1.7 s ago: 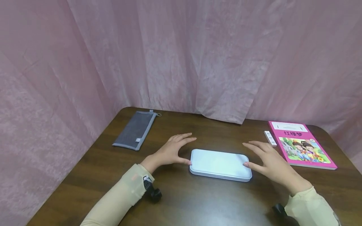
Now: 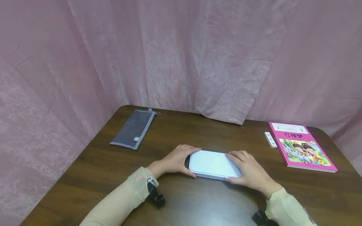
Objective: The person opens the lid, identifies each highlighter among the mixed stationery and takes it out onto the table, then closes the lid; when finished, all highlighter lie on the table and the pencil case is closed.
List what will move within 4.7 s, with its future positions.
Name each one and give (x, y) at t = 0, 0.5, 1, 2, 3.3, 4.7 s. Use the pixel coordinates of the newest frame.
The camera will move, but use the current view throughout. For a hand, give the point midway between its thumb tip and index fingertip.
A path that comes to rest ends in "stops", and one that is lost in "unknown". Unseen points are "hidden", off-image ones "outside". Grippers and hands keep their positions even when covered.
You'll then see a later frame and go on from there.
pale blue pencil case with hinged lid: (218, 166) (218, 165) (218, 165) (219, 166) (220, 166) (220, 157)
left hand: (197, 162) (197, 162) (198, 162) (197, 162) (190, 162) (193, 162)
right hand: (223, 166) (223, 166) (223, 166) (224, 162) (229, 151) (233, 140)

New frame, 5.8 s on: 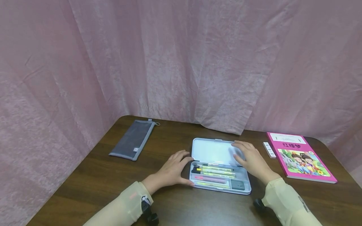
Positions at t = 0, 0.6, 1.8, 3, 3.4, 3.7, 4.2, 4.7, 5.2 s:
right hand: (230, 150) (228, 153) (229, 151) (237, 161) (236, 166) stops

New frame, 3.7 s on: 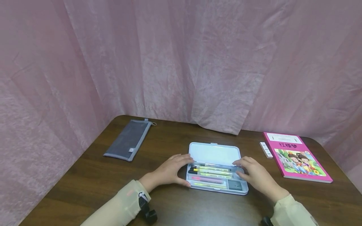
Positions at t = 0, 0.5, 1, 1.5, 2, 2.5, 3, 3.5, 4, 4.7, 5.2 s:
blue highlighter: (217, 166) (217, 166) (218, 165) (221, 165) (231, 163) (243, 164) (254, 166) (262, 170) (263, 173) stops
right hand: (232, 168) (230, 169) (230, 169) (232, 168) (239, 166) (251, 167) (264, 169) (273, 175) (273, 178) (271, 178) (270, 177)

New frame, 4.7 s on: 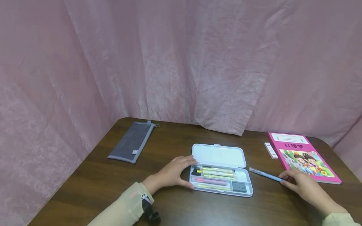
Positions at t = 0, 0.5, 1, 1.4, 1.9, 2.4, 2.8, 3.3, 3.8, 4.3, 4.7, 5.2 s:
pale yellow-green highlighter: (218, 173) (218, 173) (218, 173) (218, 173) (218, 173) (218, 173) (218, 173) (218, 173) (220, 171) (229, 168) (237, 166) (250, 166)
right hand: (277, 180) (276, 179) (272, 170) (257, 166) (237, 169) (229, 174) (228, 176) (229, 176) (232, 174) (240, 171) (249, 169) (261, 170)

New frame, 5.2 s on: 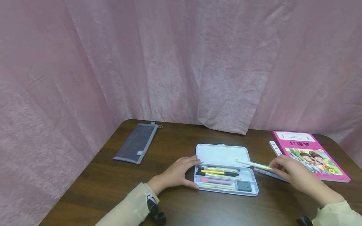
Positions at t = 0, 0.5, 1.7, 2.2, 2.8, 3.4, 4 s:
pale yellow-green highlighter: (255, 165) (267, 167) (274, 171) stops
right hand: (267, 169) (278, 171) (286, 176) (285, 176) (284, 176) (281, 170) (269, 167)

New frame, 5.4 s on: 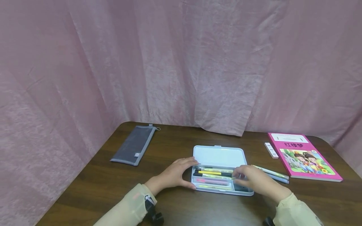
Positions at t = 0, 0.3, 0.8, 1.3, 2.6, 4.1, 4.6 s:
pale yellow-green highlighter: (219, 177) (219, 177) (219, 177) (220, 176) (238, 167) (268, 177) (269, 178)
right hand: (230, 179) (229, 180) (230, 178) (231, 178) (250, 170) (280, 183) (281, 185)

